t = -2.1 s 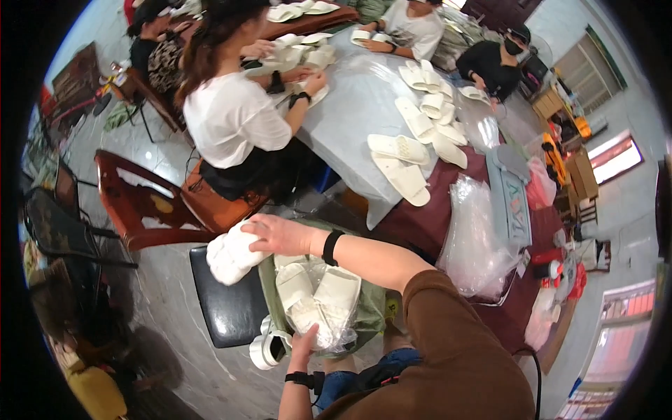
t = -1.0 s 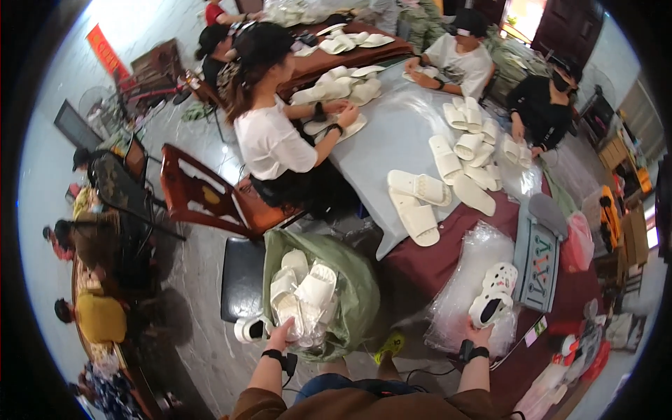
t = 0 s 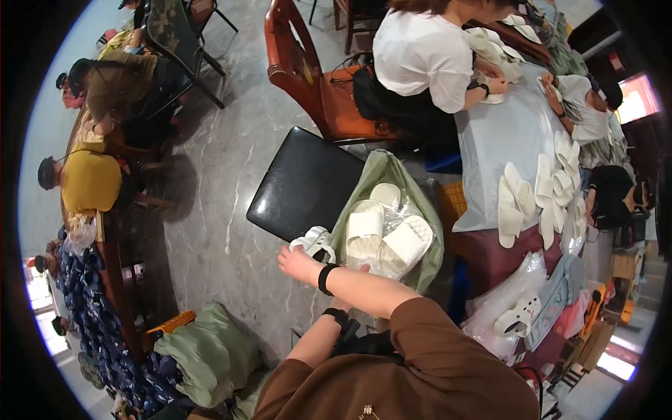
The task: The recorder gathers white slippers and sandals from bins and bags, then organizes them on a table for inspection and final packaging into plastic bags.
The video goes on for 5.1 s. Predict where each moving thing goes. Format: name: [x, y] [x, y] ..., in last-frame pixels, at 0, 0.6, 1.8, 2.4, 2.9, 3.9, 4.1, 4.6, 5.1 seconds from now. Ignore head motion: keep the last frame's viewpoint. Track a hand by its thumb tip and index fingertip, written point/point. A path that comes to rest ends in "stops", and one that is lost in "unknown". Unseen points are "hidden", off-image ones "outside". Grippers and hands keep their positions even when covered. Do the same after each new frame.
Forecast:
white clog with charms: [313, 246] [307, 297] [528, 323] stops
green sack of bagged white slippers: [387, 226] [387, 226] [387, 226] [372, 237] [375, 244] [394, 261] [417, 270] [406, 297] [385, 298]
left hand: [371, 277]/[350, 261] [343, 267]/[321, 264] [350, 249]/[342, 261] [336, 280]/[312, 272] [320, 293]/[314, 292] [345, 315]/[347, 311] [354, 318]/[356, 313] [371, 276]/[367, 265] [313, 296]/[315, 282]
right hand: [291, 270]/[280, 263] [334, 310]/[342, 267] [508, 346]/[509, 347] [390, 157]/[392, 151] [377, 146]/[380, 149] [468, 223]/[460, 216] [485, 267]/[484, 258] [460, 348]/[456, 342] [441, 361]/[439, 356]

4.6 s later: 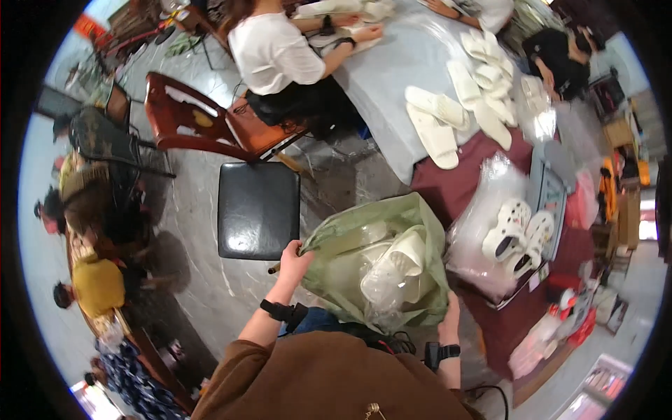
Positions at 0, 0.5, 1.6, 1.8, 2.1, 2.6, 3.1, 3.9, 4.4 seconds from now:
green sack of bagged white slippers: [378, 262] [366, 270] [326, 317] [308, 321] [282, 325] [239, 306] [200, 278] [183, 209] [174, 182]
left hand: [310, 254]/[306, 246] [289, 292]/[287, 280] [250, 319]/[258, 315] [238, 315]/[245, 313] [223, 309]/[229, 308] [199, 292]/[205, 293] [180, 261]/[186, 265] [186, 169]/[192, 177] [169, 129]/[175, 132]
right hand: [452, 294]/[447, 288] [448, 314]/[446, 309] [329, 380]/[330, 377] [301, 383]/[305, 380] [250, 377]/[256, 375] [186, 330]/[190, 328] [155, 262]/[157, 259] [140, 190]/[143, 190] [137, 173]/[138, 175]

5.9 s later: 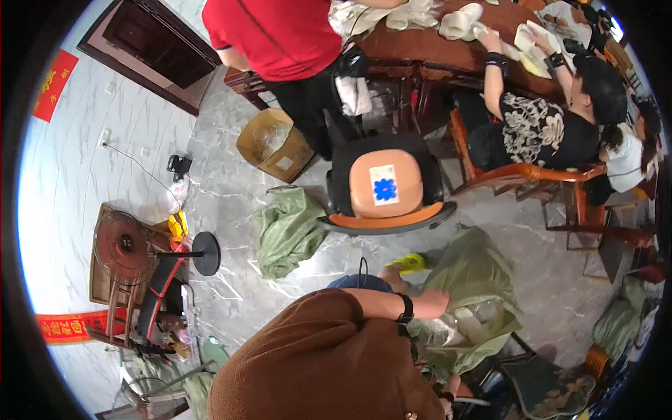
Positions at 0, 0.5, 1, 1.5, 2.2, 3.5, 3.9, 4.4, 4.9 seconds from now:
green sack of bagged white slippers: [467, 302] [379, 322] [317, 324] [236, 295] [144, 188] [225, 99] [208, 99] [213, 104] [213, 105]
left hand: [433, 310]/[442, 295] [331, 307]/[338, 299] [271, 311]/[280, 298] [192, 255]/[203, 253] [121, 170]/[126, 171] [227, 79]/[230, 80] [216, 61]/[222, 64] [225, 75]/[230, 75] [194, 103]/[199, 93]
right hand: [459, 364]/[451, 365] [366, 379]/[367, 376] [327, 379]/[333, 376] [279, 375]/[291, 368] [156, 225]/[163, 218] [206, 124]/[209, 131] [184, 127]/[187, 135] [194, 120]/[198, 128] [196, 142]/[204, 147]

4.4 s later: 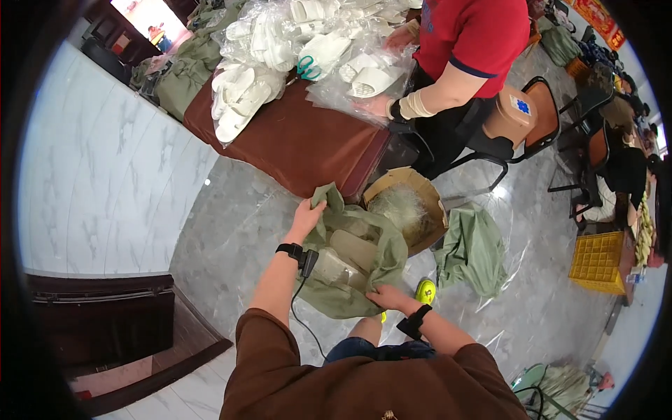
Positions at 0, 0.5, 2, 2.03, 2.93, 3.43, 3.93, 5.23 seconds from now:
empty green woven sack: [471, 249] [471, 249] [479, 248] [478, 249] [484, 257] [522, 247] [519, 251] [588, 177]
left hand: [326, 201]/[323, 200] [344, 280]/[335, 259] [369, 311]/[372, 306] [367, 310]/[371, 305] [426, 303]/[425, 293] [547, 270]/[563, 250] [583, 309]/[590, 308] [603, 141]/[595, 145]
right hand: [368, 294]/[377, 295] [415, 294]/[415, 290] [452, 279]/[452, 278] [448, 275]/[450, 272] [505, 266]/[501, 261] [575, 292]/[568, 284] [573, 294]/[559, 284] [614, 156]/[611, 151]

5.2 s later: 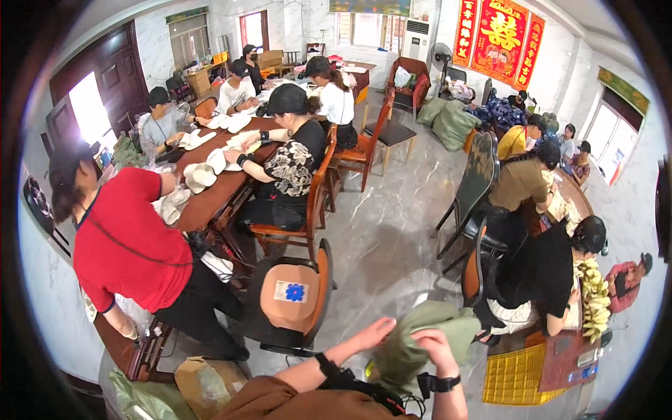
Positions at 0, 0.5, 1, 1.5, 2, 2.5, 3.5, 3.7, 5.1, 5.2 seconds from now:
empty green woven sack: [422, 341] [409, 246] [389, 172] [419, 142] [446, 109] [457, 92] [410, 76] [404, 72] [370, 82] [370, 82]
left hand: [396, 322]/[395, 322] [400, 230]/[400, 232] [410, 161]/[409, 164] [429, 127]/[430, 131] [432, 116]/[426, 118] [445, 87]/[442, 86] [396, 75]/[393, 75] [409, 79]/[406, 81] [392, 89]/[390, 90] [393, 85]/[392, 85]
right hand: [417, 343]/[410, 338] [426, 232]/[418, 231] [435, 171]/[432, 175] [435, 147]/[429, 152] [463, 102]/[462, 102] [444, 95]/[442, 97] [419, 73]/[416, 72] [405, 65]/[401, 63] [356, 73]/[354, 78] [355, 76]/[354, 80]

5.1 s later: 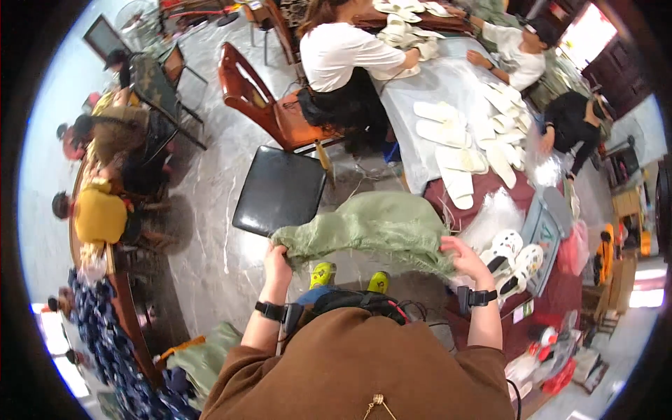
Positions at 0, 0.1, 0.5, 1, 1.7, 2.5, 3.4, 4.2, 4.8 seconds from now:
empty green woven sack: [368, 231] [369, 235] [350, 265] [375, 253] [362, 243] [304, 203] [311, 186] [313, 189] [309, 193]
left hand: [286, 249]/[285, 235] [290, 269]/[288, 263] [286, 326]/[279, 311] [297, 302]/[295, 295] [290, 293]/[290, 287] [265, 269]/[265, 281] [298, 228]/[291, 223] [298, 233]/[291, 231] [295, 237]/[288, 239]
right hand: [456, 265]/[443, 241] [456, 265]/[442, 246] [399, 262]/[391, 247] [446, 166]/[443, 162] [422, 181]/[416, 179] [313, 137]/[312, 135] [312, 132]/[315, 128] [320, 138]/[322, 139] [316, 145]/[311, 135]

